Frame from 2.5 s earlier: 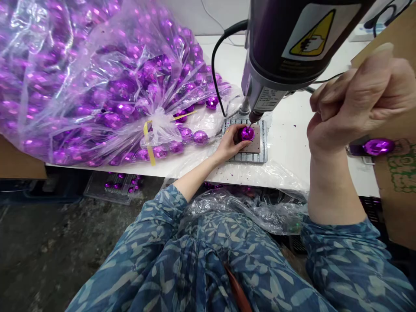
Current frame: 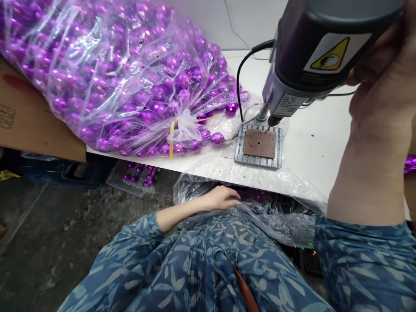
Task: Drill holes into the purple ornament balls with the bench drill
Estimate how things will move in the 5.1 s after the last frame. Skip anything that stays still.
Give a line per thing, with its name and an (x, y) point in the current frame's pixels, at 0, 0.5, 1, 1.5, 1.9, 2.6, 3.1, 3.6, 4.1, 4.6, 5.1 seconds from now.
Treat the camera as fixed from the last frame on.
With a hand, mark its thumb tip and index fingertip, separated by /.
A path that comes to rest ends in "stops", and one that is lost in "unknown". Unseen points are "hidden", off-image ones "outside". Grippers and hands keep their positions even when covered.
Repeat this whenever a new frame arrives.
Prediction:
purple faceted ornament ball: (231, 108) (235, 108) (227, 111) (243, 135) (246, 140) (248, 137) (253, 137) (261, 136) stops
metal drill feed lever: (344, 80) (358, 72) (357, 72) (354, 83) (350, 83) (345, 84) (350, 83) (348, 84) (347, 82) (339, 94) (327, 102)
left hand: (239, 200)/(240, 195) (234, 113)/(240, 107) (227, 115)/(226, 102) (238, 130)/(243, 132) (241, 135)/(245, 133) (247, 134)/(244, 136) (256, 139)/(249, 132) (264, 141)/(257, 131) (264, 148)/(262, 135) stops
right hand: outside/(379, 46) outside/(377, 45) outside/(380, 44) outside/(378, 47) outside/(381, 45) outside/(384, 41) outside/(380, 42) outside/(380, 44) outside/(385, 40) outside/(353, 93) (387, 78)/(344, 118)

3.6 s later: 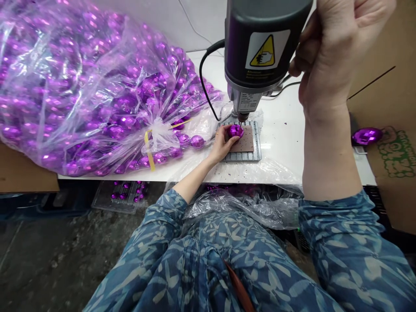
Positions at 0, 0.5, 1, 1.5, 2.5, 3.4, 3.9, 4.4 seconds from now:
purple faceted ornament ball: (235, 132) (238, 135) (237, 133) (236, 134) (237, 134) (218, 191) hidden hidden
metal drill feed lever: (291, 75) (290, 73) (282, 85) (277, 93) (284, 78) (293, 64) (293, 61) (296, 57)
left hand: (240, 136)/(233, 127) (242, 143)/(237, 130) (241, 143)/(238, 130) (242, 143)/(238, 130) (241, 142)/(237, 128) (225, 188)/(222, 183) (211, 137)/(218, 132) (201, 113)/(207, 107)
right hand: outside/(305, 35) outside/(308, 32) (327, 29)/(296, 82) (315, 66)/(295, 106) outside/(303, 65) outside/(323, 26) outside/(308, 32) outside/(314, 29)

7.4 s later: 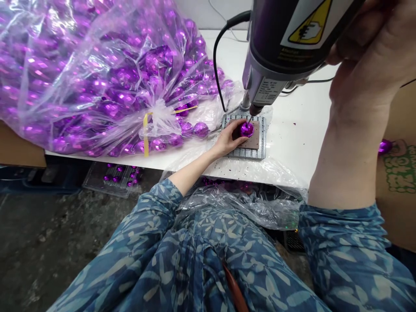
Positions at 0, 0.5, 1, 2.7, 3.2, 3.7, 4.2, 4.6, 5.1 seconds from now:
purple faceted ornament ball: (246, 129) (247, 128) (247, 129) (245, 130) (224, 190) hidden hidden hidden hidden
metal drill feed lever: hidden (319, 75) (318, 76) hidden hidden hidden (339, 50) (339, 49) (336, 55)
left hand: (248, 138)/(248, 120) (248, 138)/(247, 121) (252, 138)/(246, 122) (250, 139)/(243, 123) (227, 197)/(228, 190) (225, 198)/(228, 193) (201, 106)/(209, 104) (198, 100)/(201, 93) (208, 98)/(211, 90)

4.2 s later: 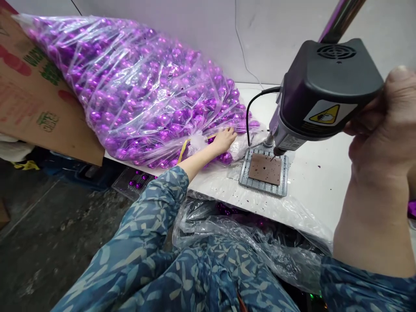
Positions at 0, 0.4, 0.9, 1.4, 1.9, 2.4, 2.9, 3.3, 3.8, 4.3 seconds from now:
purple faceted ornament ball: hidden hidden (237, 139) (242, 156) (252, 161) (262, 161) (267, 166) stops
metal drill feed lever: (348, 129) (348, 128) (346, 130) (345, 136) (342, 132) (344, 135) (345, 135) (341, 141) (340, 141) (334, 144)
left hand: (227, 139)/(234, 138) (225, 135)/(229, 129) (236, 137)/(239, 130) (240, 149)/(245, 152) (254, 161)/(251, 155) (262, 166)/(261, 154) (269, 174)/(267, 159) stops
right hand: (394, 68)/(378, 113) (396, 70)/(371, 111) (394, 66)/(368, 107) (393, 62)/(368, 110) (390, 64)/(368, 105) (405, 66)/(370, 106) (411, 76)/(368, 107) (401, 97)/(366, 129) (397, 102)/(362, 132) (377, 128)/(344, 153)

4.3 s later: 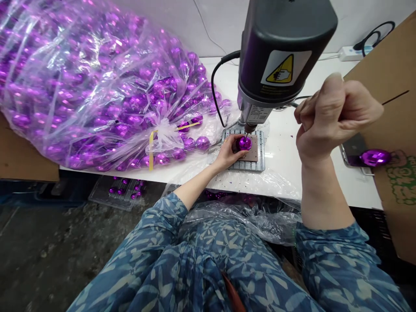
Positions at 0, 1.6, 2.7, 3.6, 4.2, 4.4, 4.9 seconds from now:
metal drill feed lever: (297, 105) (306, 92) (309, 83) (311, 85) (306, 88) stops
left hand: (248, 151)/(243, 137) (248, 150)/(242, 137) (210, 124)/(214, 124) (203, 120)/(208, 111) (215, 124)/(219, 127) (222, 133)/(225, 128) (218, 128)/(226, 132)
right hand: (335, 74)/(308, 113) outside/(324, 66) outside/(332, 50) outside/(326, 49) outside/(340, 47) outside/(337, 48) outside/(337, 49)

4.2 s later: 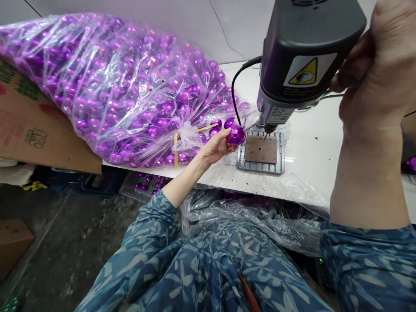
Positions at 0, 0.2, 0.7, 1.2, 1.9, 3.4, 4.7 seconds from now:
purple faceted ornament ball: (236, 135) (241, 139) (241, 138) (246, 140) (257, 142) (262, 145) (261, 146)
metal drill feed lever: (330, 89) (330, 89) (330, 90) (330, 91) (330, 93) (328, 95) (317, 110)
left hand: (233, 127)/(237, 130) (241, 135)/(243, 131) (237, 131)/(244, 135) (249, 146)/(240, 137) (258, 149)/(256, 134) (265, 153)/(260, 140) (266, 154)/(259, 140)
right hand: outside/(368, 49) outside/(365, 49) outside/(364, 51) outside/(355, 56) (366, 10)/(359, 61) (383, 8)/(358, 61) (343, 111)/(325, 133)

